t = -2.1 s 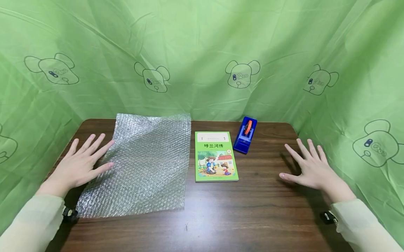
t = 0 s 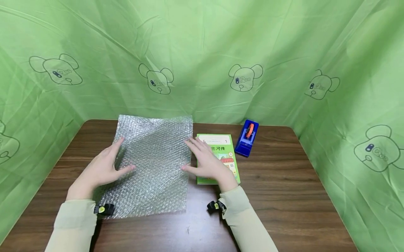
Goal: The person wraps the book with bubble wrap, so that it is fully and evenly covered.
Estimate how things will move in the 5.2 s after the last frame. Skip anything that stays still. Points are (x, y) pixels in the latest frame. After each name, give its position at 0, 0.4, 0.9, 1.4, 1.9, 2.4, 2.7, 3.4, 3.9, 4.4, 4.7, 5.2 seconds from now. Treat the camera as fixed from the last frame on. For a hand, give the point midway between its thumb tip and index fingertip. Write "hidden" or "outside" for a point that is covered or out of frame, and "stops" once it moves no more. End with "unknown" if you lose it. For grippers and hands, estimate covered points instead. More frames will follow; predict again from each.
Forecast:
left hand: (125, 153) (128, 156) (130, 162) (131, 164) (130, 165) (132, 165) (132, 163) (132, 164) (134, 166) stops
right hand: (181, 154) (172, 168) (170, 171) (169, 174) (169, 175) (168, 176) (170, 175) (170, 176) (170, 176) (171, 175) stops

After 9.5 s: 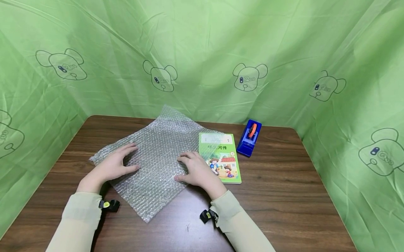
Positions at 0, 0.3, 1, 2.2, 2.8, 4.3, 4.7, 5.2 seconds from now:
right hand: (174, 169) (173, 169) (174, 169) (206, 154) (232, 152) (227, 159) stops

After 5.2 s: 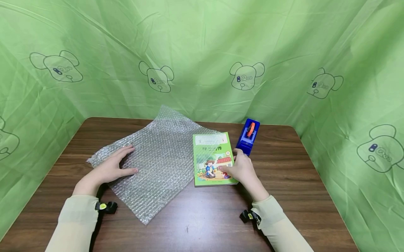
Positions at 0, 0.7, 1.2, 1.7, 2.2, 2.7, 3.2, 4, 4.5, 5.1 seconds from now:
green illustrated book: (214, 158) (214, 158) (214, 158) (214, 158) (217, 160) (220, 159) (228, 158) (240, 144) (248, 138) (247, 137)
right hand: (227, 158) (226, 158) (225, 157) (228, 154) (231, 154) (234, 151) (240, 148) (253, 136) (266, 132) (267, 132)

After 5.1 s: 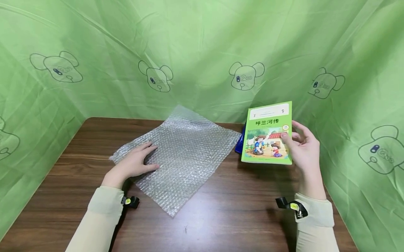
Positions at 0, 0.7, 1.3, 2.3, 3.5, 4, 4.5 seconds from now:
green illustrated book: (268, 132) (256, 130) (233, 135) (190, 137) (181, 151) stops
right hand: (287, 127) (274, 126) (249, 128) (205, 131) (196, 149) stops

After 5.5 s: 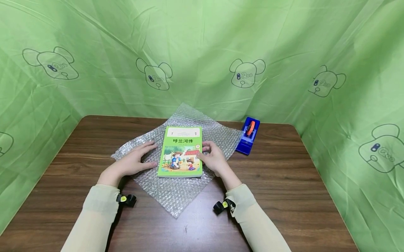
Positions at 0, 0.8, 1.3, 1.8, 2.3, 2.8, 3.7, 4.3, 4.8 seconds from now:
right hand: (198, 149) (198, 150) (198, 150) (197, 152) (197, 153) (196, 158) (191, 166) stops

